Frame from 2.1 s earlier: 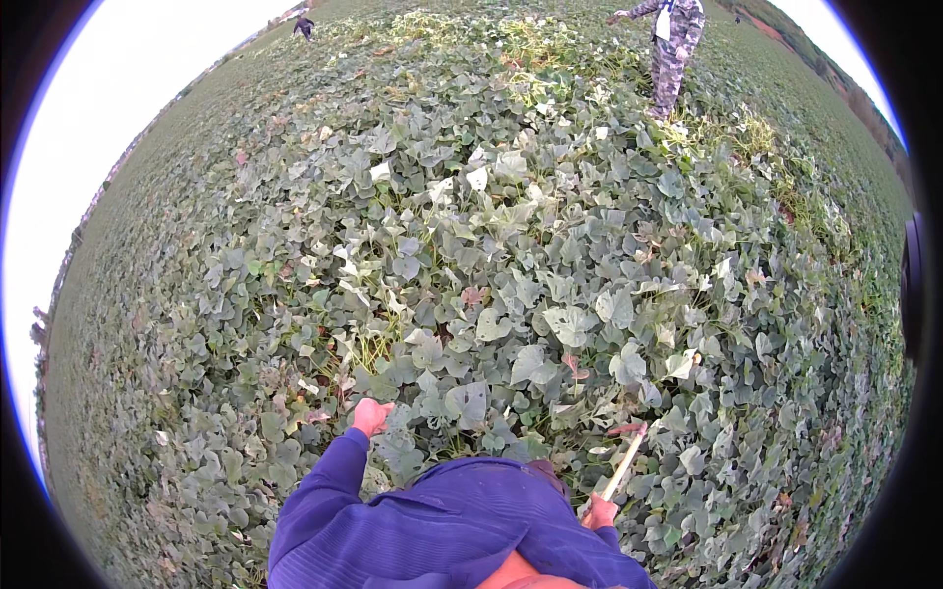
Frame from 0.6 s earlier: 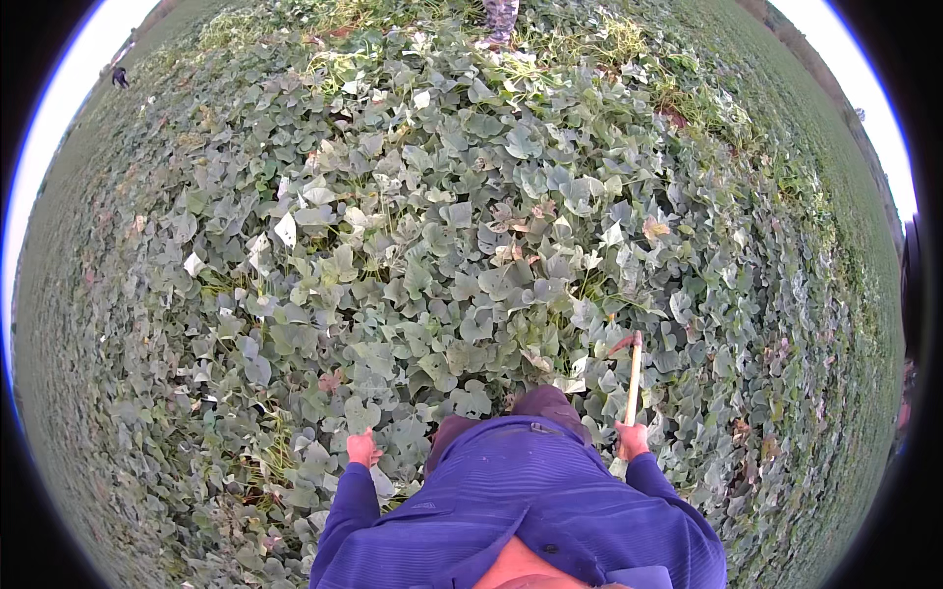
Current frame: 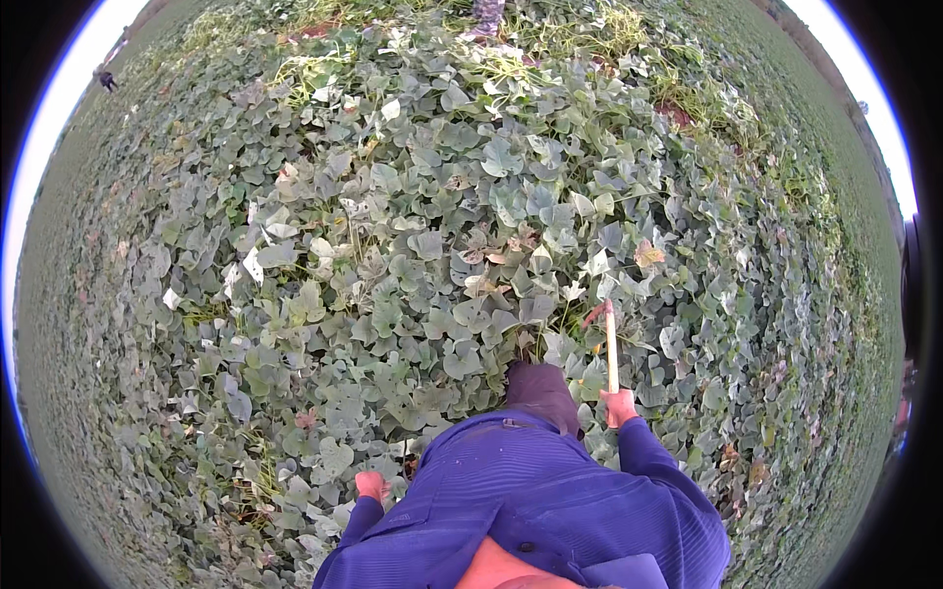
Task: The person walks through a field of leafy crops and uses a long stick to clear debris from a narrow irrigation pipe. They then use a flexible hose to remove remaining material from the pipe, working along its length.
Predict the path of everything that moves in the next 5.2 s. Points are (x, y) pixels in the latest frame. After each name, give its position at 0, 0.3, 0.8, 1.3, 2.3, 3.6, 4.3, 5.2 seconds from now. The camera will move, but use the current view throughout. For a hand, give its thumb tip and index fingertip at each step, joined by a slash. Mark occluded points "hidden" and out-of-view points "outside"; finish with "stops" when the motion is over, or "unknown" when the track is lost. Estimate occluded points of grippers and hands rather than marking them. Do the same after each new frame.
sickle with wooden handle: (611, 353) (616, 315) (654, 303) (669, 263) (649, 143) (655, 127) (662, 125) (668, 67)
left hand: (381, 476)/(382, 480) (379, 416)/(383, 417) (413, 334)/(414, 335) (477, 255)/(469, 260) (491, 216)/(496, 227) (524, 131)/(522, 151) (525, 137)/(532, 145) (534, 102)/(537, 102)
right hand: (601, 393)/(607, 400) (608, 358)/(613, 366) (637, 337)/(640, 346) (657, 296)/(662, 300) (655, 172)/(661, 174) (659, 149)/(664, 152) (663, 144)/(668, 147) (669, 80)/(674, 84)

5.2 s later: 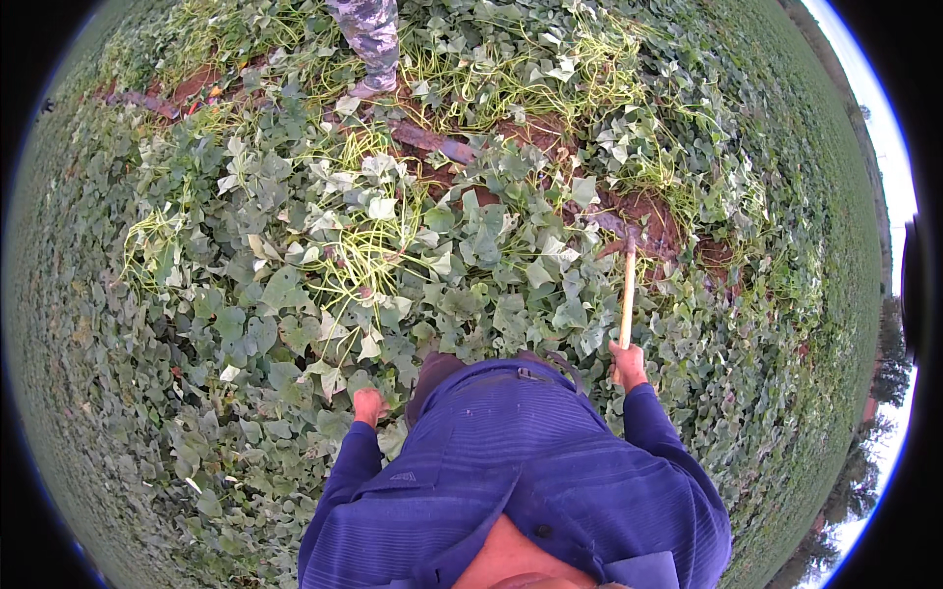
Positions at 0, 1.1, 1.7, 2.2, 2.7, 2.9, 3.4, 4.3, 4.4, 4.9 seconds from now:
sickle with wooden handle: (628, 297) (576, 139) (552, 119) (550, 116) (549, 118) (550, 118) (526, 122) (450, 97) stops
left hand: (375, 392)/(380, 389) (403, 364)/(399, 374) (400, 281)/(405, 285) (387, 276)/(391, 277) (364, 217)/(358, 224) (388, 202)/(381, 211) (368, 248)/(379, 261) (358, 209)/(362, 218) (356, 204)/(359, 213) (352, 194)/(354, 203)
right hand: (611, 341)/(617, 350) (579, 156)/(580, 159) (553, 129)/(556, 133) (554, 125)/(559, 131) (558, 127)/(559, 130) (549, 124)/(549, 126) (541, 145)/(542, 145) (472, 105)/(476, 106) stops

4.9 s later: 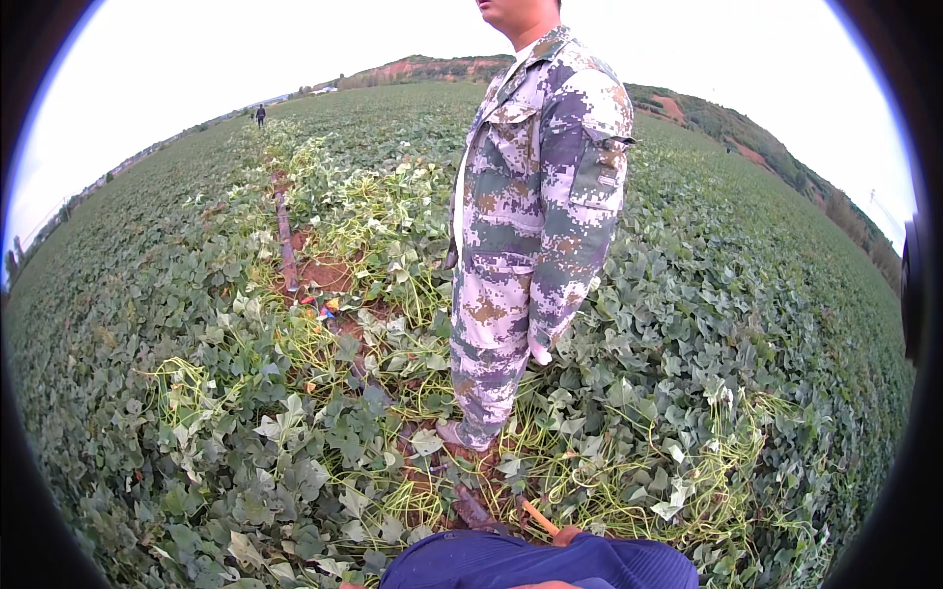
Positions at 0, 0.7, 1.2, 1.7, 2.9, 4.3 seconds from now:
sickle with wooden handle: (541, 518) (494, 505) (401, 483) (331, 460) (253, 516) (254, 550)
left hand: (365, 567)/(362, 574) outside outside outside unknown
right hand: (553, 543)/(562, 540) (528, 514)/(535, 509) (450, 499)/(458, 494) (376, 478)/(380, 474) (291, 527)/(295, 519) (276, 556)/(280, 553)

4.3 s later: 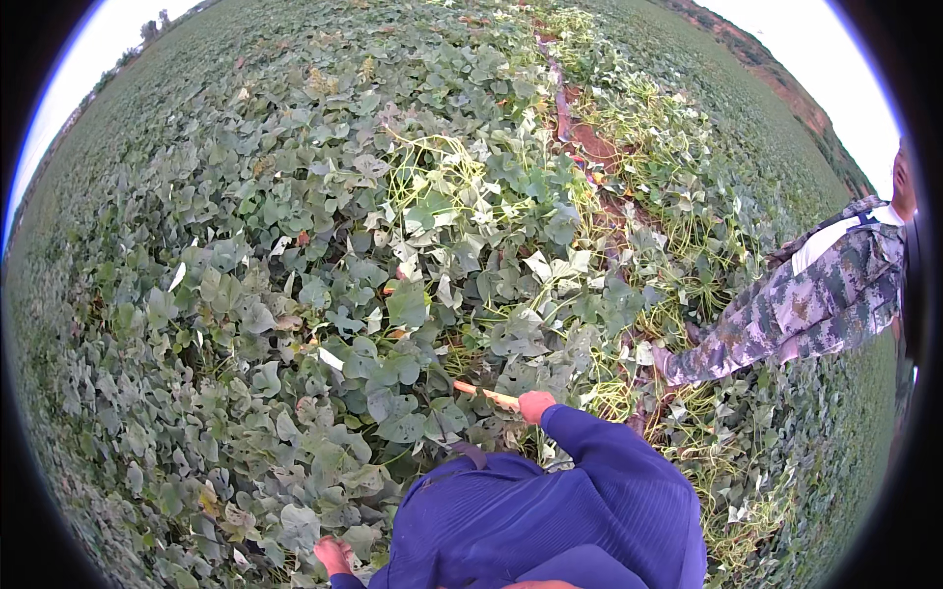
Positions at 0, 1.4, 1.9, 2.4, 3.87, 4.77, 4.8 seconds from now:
sickle with wooden handle: (491, 395) (266, 371) (204, 322) (221, 343) (205, 310) (178, 351) (178, 343)
left hand: (332, 542)/(332, 536) (333, 582)/(349, 588) (248, 569)/(261, 578) (268, 580)/outside (166, 498)/(169, 508) stops
right hand: (524, 411)/(526, 408) (308, 395)/(317, 381) (220, 346)/(226, 347) (238, 368)/(244, 365) (213, 323)/(218, 320) (185, 368)/(189, 369) (183, 365)/(187, 366)

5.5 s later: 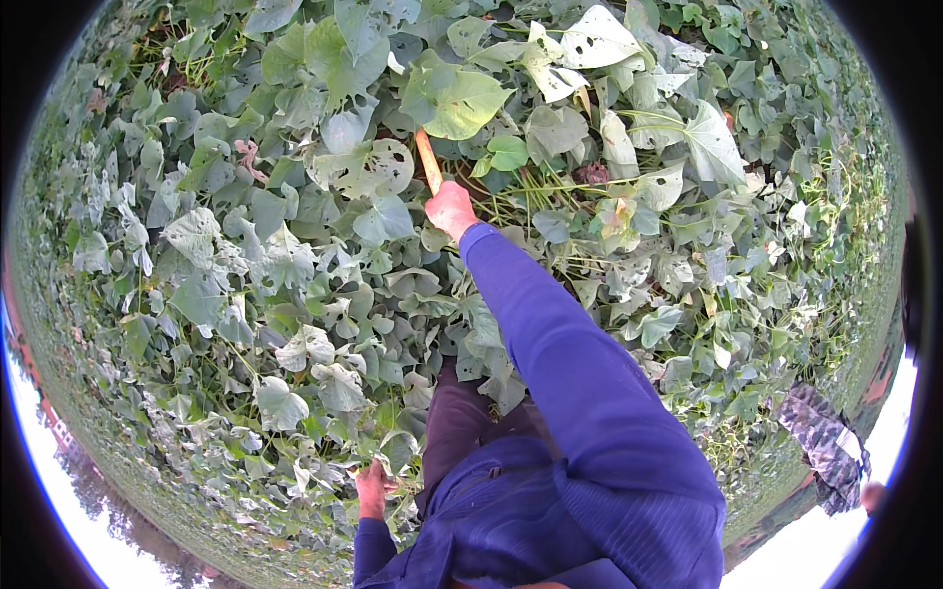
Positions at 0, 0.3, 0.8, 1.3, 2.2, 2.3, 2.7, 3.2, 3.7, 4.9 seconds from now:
sickle with wooden handle: (429, 161) (420, 168) (416, 177) (452, 225) (736, 330) (754, 351) (728, 468) (731, 444) (780, 406) (783, 429)
left hand: (376, 459)/(385, 473) (382, 465)/(390, 478) (368, 447)/(375, 462) (372, 431)/(367, 447) (678, 388)/(666, 377) (695, 392)/(683, 385) (721, 396)/(711, 395) (745, 413)/(738, 410) (756, 415)/(748, 412) (771, 444)/(770, 439)
right hand: (434, 201)/(441, 199) (423, 210)/(430, 207) (416, 225)/(419, 223) (478, 295)/(479, 284) (685, 407)/(681, 392) (709, 405)/(705, 398) (711, 458)/(706, 462) (710, 452)/(706, 455) (755, 435)/(748, 434) (700, 469)/(695, 473)

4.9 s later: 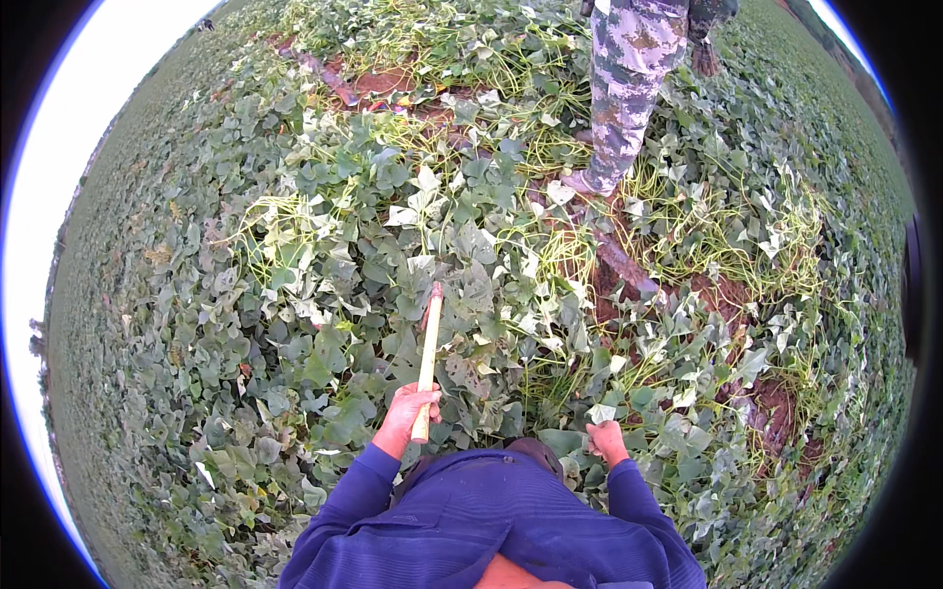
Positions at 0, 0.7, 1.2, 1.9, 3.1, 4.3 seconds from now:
sickle with wooden handle: (429, 353) (466, 313) (483, 291) (446, 332) (543, 348) (547, 350)
left hand: (436, 394)/(437, 389) (477, 350)/(478, 346) (489, 319)/(492, 318) (448, 350)/(453, 352) (580, 359)/(582, 361) (573, 360)/(569, 361)
right hand: (586, 426)/(591, 434) (605, 427)/(607, 434) (637, 385)/(641, 394) (635, 279)/(643, 287) (548, 246)/(540, 234) (556, 246)/(556, 243)

